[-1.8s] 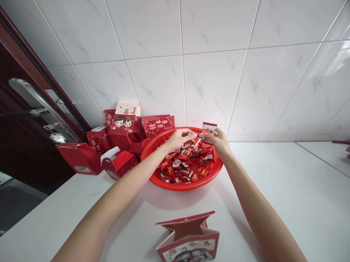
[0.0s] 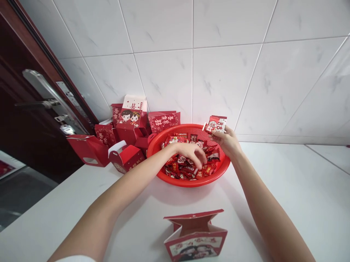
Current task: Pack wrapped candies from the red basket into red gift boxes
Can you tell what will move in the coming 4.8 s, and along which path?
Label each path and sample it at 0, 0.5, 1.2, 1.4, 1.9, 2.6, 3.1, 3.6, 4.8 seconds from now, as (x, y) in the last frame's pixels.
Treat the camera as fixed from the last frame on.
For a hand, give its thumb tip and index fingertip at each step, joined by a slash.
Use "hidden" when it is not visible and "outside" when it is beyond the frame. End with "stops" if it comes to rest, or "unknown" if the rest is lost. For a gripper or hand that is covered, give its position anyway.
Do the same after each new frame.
left hand: (200, 170)/(204, 165) (189, 178)/(198, 177) (189, 161)/(197, 161) (187, 171)/(195, 169) (186, 179)/(193, 174) (190, 168)/(191, 166) (179, 180)/(186, 172) (181, 183)/(184, 175) (185, 151)/(185, 152)

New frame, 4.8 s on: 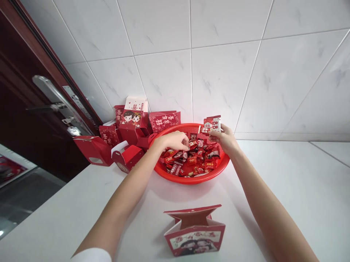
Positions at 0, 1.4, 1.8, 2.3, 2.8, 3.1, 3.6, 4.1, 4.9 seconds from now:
bunch of red and white wrapped candies: (212, 125) (211, 126) (211, 125) (211, 126) (211, 126) (210, 126) (211, 126) (210, 126) (201, 127)
left hand: (186, 150)/(186, 150) (179, 158)/(178, 161) (180, 162)/(185, 157) (183, 167)/(194, 153) (187, 163)/(194, 162) (194, 174)/(196, 161) (193, 173)/(203, 166) (195, 147)/(197, 136) (191, 139)/(193, 125)
right hand: (207, 131)/(211, 128) (207, 132)/(212, 129) (207, 132)/(212, 128) (207, 132)/(212, 129) (206, 132)/(212, 129) (207, 133)/(212, 129) (206, 132)/(211, 129) (206, 133)/(211, 128) (200, 134)/(198, 126)

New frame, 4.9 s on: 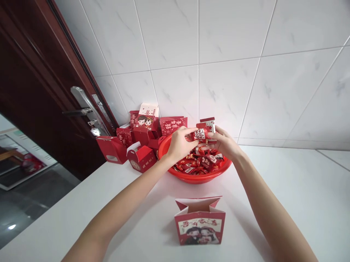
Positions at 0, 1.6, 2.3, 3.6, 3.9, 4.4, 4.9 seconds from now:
red gift box with cartoon wedding couple: (200, 223) (193, 234) (192, 237) (184, 234) (179, 242) (184, 234) (184, 239)
bunch of red and white wrapped candies: (206, 130) (192, 209) (195, 231) hidden hidden hidden hidden
left hand: (197, 141)/(199, 129) (171, 221)/(191, 194) (175, 247)/(196, 205) (177, 207)/(190, 186) (181, 198)/(186, 185) (178, 200)/(184, 174) (183, 198)/(186, 197)
right hand: (205, 136)/(204, 129) (199, 217)/(181, 207) (207, 227)/(196, 227) (191, 204)/(187, 215) (195, 196)/(197, 188) (207, 199)/(206, 182) (213, 201)/(206, 191)

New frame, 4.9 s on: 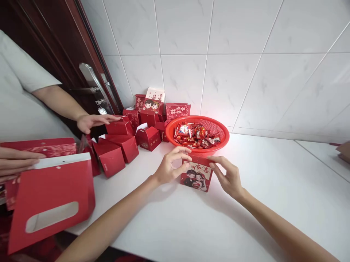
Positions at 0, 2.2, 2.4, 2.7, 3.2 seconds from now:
red gift box with cartoon wedding couple: (196, 174) outside stops
plain red gift box with oval window: (52, 198) hidden (120, 173) (175, 166) (202, 171)
right hand: (212, 164)/(207, 157) (336, 156)/outside (283, 153)/(282, 148) (239, 163)/(236, 158) (212, 162)/(215, 151)

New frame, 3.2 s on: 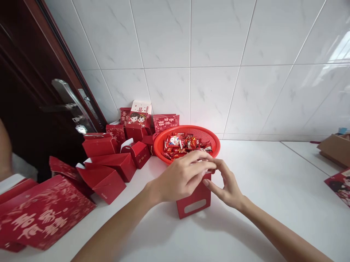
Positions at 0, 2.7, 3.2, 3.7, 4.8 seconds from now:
left hand: (202, 171)/(218, 171) (181, 143)/(181, 145) unknown
right hand: (205, 178)/(206, 166) (198, 155)/(192, 153) (197, 151)/(192, 149) (197, 150)/(193, 149) (192, 147)/(190, 147)

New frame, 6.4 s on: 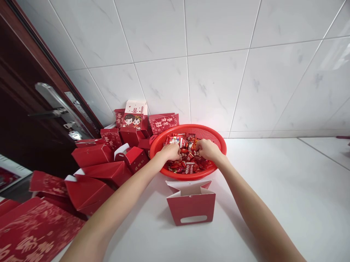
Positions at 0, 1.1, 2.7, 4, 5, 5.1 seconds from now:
bunch of red and orange wrapped candies: (196, 148) (191, 144) (205, 139) (200, 140) stops
left hand: (179, 160)/(177, 158) (194, 151)/(190, 143) (196, 151)/(197, 140) (185, 145)/(183, 143) (196, 132)/(193, 136) (196, 131)/(194, 134)
right hand: (203, 152)/(196, 152) (191, 146)/(193, 147) (204, 135)/(205, 132) (199, 142)/(202, 140) (196, 133)/(204, 135) (197, 134)/(205, 135)

